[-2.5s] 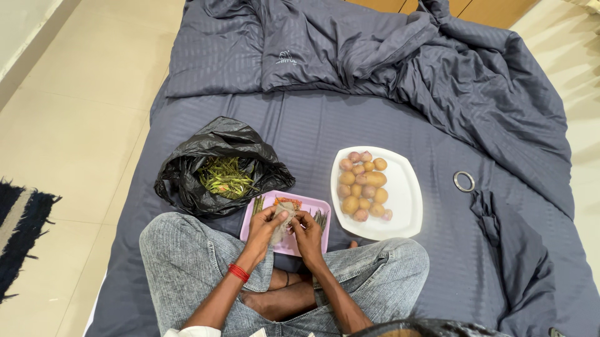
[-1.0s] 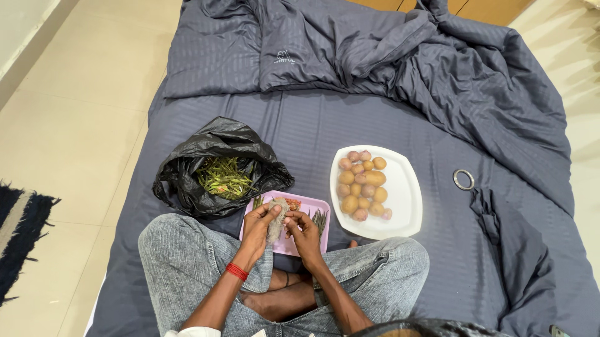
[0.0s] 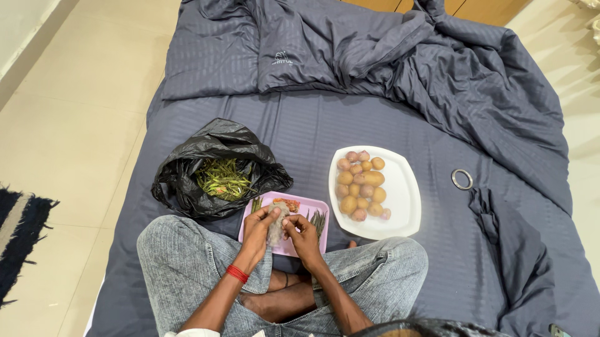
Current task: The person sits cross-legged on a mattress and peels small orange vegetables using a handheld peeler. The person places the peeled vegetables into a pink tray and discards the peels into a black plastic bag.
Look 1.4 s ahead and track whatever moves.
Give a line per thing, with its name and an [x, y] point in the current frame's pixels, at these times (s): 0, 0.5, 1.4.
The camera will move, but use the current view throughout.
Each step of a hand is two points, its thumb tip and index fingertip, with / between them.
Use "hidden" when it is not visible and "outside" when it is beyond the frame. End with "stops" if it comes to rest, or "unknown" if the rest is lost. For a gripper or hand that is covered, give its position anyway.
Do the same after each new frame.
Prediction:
grey cloth: [277, 224] [280, 226] [262, 209]
thin green chili: hidden [290, 233] [311, 224]
left hand: [277, 211]/[282, 210] [282, 212]/[285, 215] [260, 195]/[263, 193]
right hand: [285, 223]/[282, 223] [289, 223]/[287, 224] [311, 226]/[315, 227]

